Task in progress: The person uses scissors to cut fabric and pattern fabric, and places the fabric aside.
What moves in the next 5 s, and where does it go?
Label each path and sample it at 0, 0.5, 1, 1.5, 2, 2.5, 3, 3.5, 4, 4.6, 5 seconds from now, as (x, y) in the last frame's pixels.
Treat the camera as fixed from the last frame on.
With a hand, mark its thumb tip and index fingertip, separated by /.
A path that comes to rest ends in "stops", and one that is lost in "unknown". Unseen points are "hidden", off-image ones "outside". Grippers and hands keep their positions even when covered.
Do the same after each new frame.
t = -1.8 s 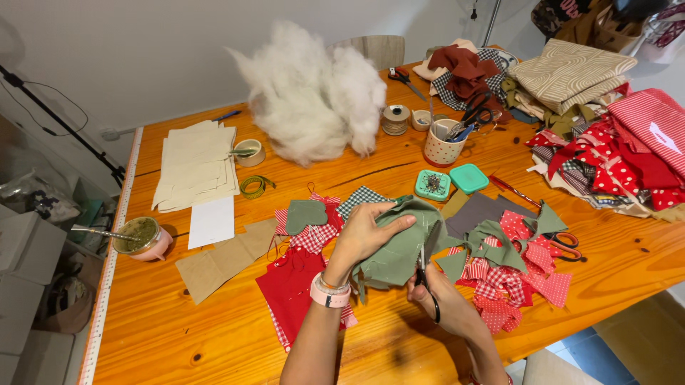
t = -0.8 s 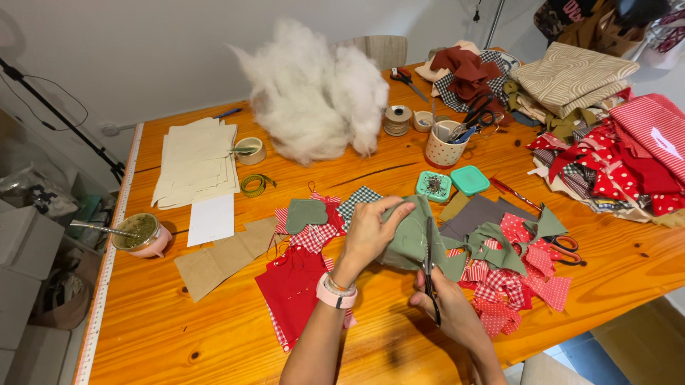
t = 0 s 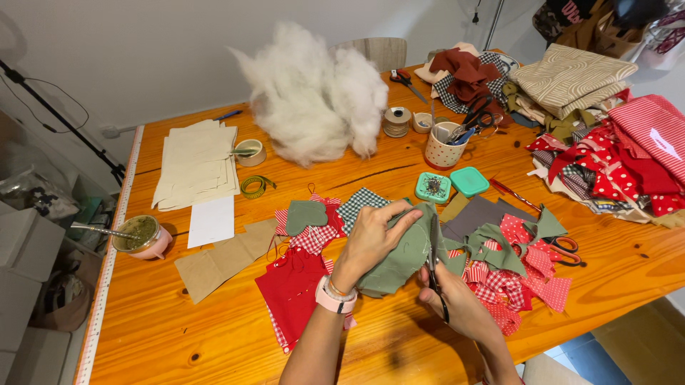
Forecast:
black-handled pinking shears: (432, 269) (448, 270) (451, 254) (437, 265) (442, 261) (442, 273) (452, 276) (451, 273) (458, 283) (458, 287) (472, 283)
sage green fabric with stitched heart: (407, 250) (396, 251) (428, 216) (422, 222) (419, 227) (413, 229) (418, 235) (412, 238) (399, 250) (409, 278) (409, 272)
left hand: (419, 216)/(414, 218) (395, 256)/(397, 246) (380, 235)/(420, 201) (424, 217)/(418, 200) (425, 223)/(418, 203) (417, 223)/(408, 210) (428, 236)/(419, 213) (420, 237)/(415, 218) (403, 223)/(410, 192) (421, 250)/(426, 243) (394, 250)/(397, 247)
right hand: (420, 286)/(425, 288) (434, 301)/(456, 294) (434, 256)/(437, 269) (423, 281)/(420, 281) (438, 276)/(425, 278) (428, 297)/(431, 297) (450, 304)/(446, 297) (443, 310)/(458, 296) (454, 333)/(481, 297) (468, 334)/(480, 298) (480, 322)/(482, 299)

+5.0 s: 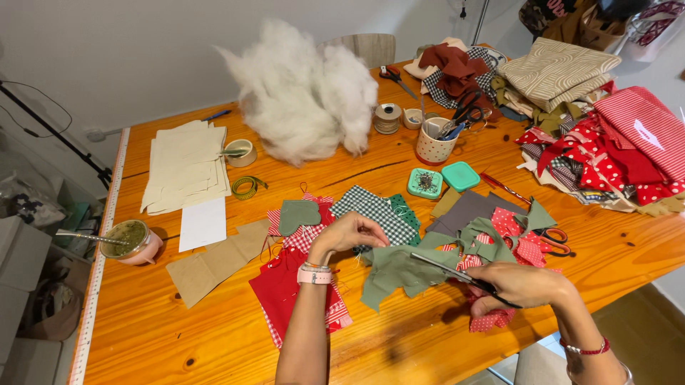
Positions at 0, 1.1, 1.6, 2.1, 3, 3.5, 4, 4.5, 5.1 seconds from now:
black-handled pinking shears: (462, 277) (461, 264) (460, 265) (458, 265) (450, 258) (448, 258) (447, 256) (455, 266) (477, 212)
sage green fabric with stitched heart: (400, 268) (410, 238) (417, 229) (420, 230) (413, 226) (413, 230) (414, 230) (411, 221) (404, 219)
left hand: (385, 247)/(388, 244) (422, 243)/(419, 233) (424, 234)/(419, 211) (429, 241)/(417, 210) (418, 227)/(400, 205) (419, 237)/(402, 212) (419, 236)/(401, 210) (412, 225)/(407, 206) (409, 214)/(412, 200)
right hand: (471, 316)/(473, 293) (455, 292)/(467, 288) (454, 294)/(467, 289) (453, 292)/(445, 261) (442, 290)/(450, 275) (440, 287)/(447, 274) (441, 286)/(437, 266) (452, 299)/(455, 280) (433, 221)/(457, 219)

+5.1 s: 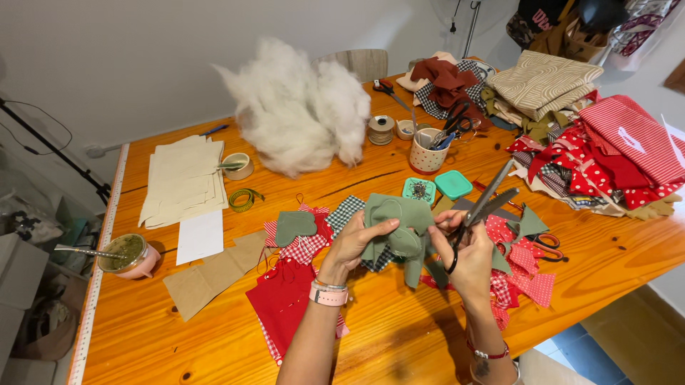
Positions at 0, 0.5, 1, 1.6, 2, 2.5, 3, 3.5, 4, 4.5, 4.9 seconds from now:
black-handled pinking shears: (470, 218) (457, 217) (460, 216) (455, 226) (465, 204) (462, 203) (447, 223) (471, 207) (470, 244) (475, 225) (481, 219)
sage green fabric with stitched heart: (399, 227) (395, 228) (397, 229) (394, 229) (394, 228) (393, 228) (388, 224) (403, 224) (407, 228) (417, 242) (414, 241)
left hand: (403, 222)/(407, 208) (397, 220)/(402, 210) (397, 215)/(400, 208) (395, 202)/(408, 194) (390, 204)/(404, 202) (388, 203)/(407, 197) (380, 198)/(390, 190) (397, 206)/(402, 199) (402, 213)/(407, 206) (427, 248)/(423, 225) (424, 245)/(417, 226)
right hand: (428, 229)/(451, 226) (422, 229)/(438, 230) (438, 225)/(447, 224) (422, 243)/(433, 240) (429, 213)/(450, 214) (421, 223)/(438, 221) (418, 247)/(428, 239) (433, 222)/(447, 218) (435, 255)/(450, 257) (444, 246)/(457, 238) (451, 237)/(464, 232)

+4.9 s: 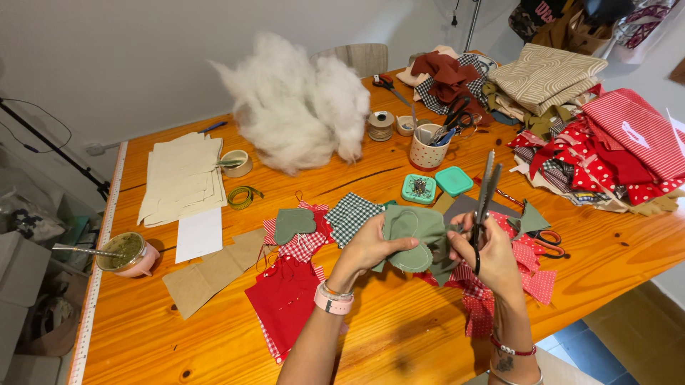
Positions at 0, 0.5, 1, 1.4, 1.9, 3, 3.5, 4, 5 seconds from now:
black-handled pinking shears: (481, 215) (456, 303) (439, 273) (434, 270) (433, 272) (425, 264) (427, 255) (431, 263) (417, 264)
sage green fabric with stitched heart: (413, 238) (414, 239) (415, 246) (413, 246) (417, 245) (410, 236) (413, 239) (405, 240) (384, 225)
left hand: (423, 242)/(416, 223) (417, 240)/(415, 233) (423, 250)/(399, 224) (422, 249)/(398, 228) (422, 246)/(399, 230) (412, 234)/(414, 227) (419, 228)/(388, 243) (398, 228)/(395, 228) (404, 213)/(357, 213)
right hand: (451, 234)/(464, 228) (461, 324)/(454, 329) (432, 291)/(434, 290) (425, 286)/(412, 258) (423, 284)/(415, 258) (410, 282)/(414, 288) (422, 268)/(426, 280) (415, 284)/(426, 284) (418, 281)/(401, 279)

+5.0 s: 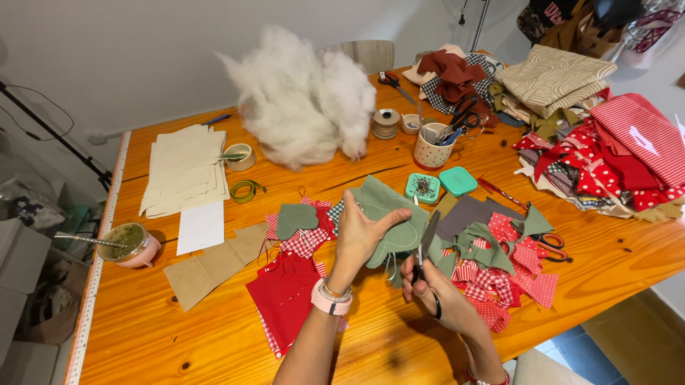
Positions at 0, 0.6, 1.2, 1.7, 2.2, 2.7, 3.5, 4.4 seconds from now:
black-handled pinking shears: (420, 263) (417, 276) (423, 281) (425, 276) (420, 277) (417, 281) (411, 270) (416, 267)
sage green fabric with stitched heart: (387, 224) (390, 225) (392, 234) (403, 241) (389, 244) (392, 249) (391, 253) (390, 259)
left hand: (408, 212)/(361, 210) (390, 205)/(372, 191) (397, 214)/(387, 203) (405, 223)/(398, 211) (404, 244)/(387, 213) (406, 239)/(393, 235) (403, 241)/(394, 234) (406, 234)/(403, 241)
right hand: (420, 280)/(403, 278) (402, 298)/(411, 297) (422, 303)/(414, 297) (415, 295)/(416, 289) (405, 308)/(419, 300) (410, 307)/(407, 298) (395, 286)/(402, 291) (404, 286)/(408, 287)

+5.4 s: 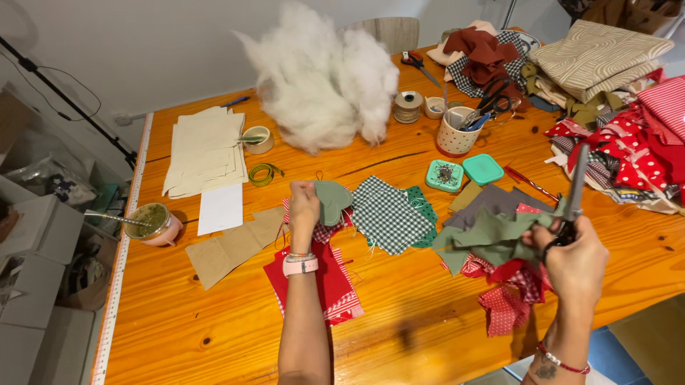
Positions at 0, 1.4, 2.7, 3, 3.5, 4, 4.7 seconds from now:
black-handled pinking shears: (568, 212) (472, 204) (439, 270) (434, 260) (425, 260) (424, 256) (425, 250)
sage green fabric with stitched heart: (331, 200) (324, 217) stops
green and white gingham fabric: (390, 215) (410, 206) (399, 217) (399, 215) (399, 218) (395, 218) (404, 221)
left hand: (309, 184)/(308, 187) (391, 185)/(393, 179) (406, 217)/(401, 201) (404, 213)/(397, 197) (404, 218)/(397, 202) (403, 218)/(396, 201) (406, 222)/(398, 207)
right hand: (536, 230)/(551, 231) (441, 213)/(450, 213) (437, 282)/(422, 278) (428, 278)/(426, 277) (419, 282)/(412, 284) (417, 271)/(417, 280) (417, 271)/(423, 277)

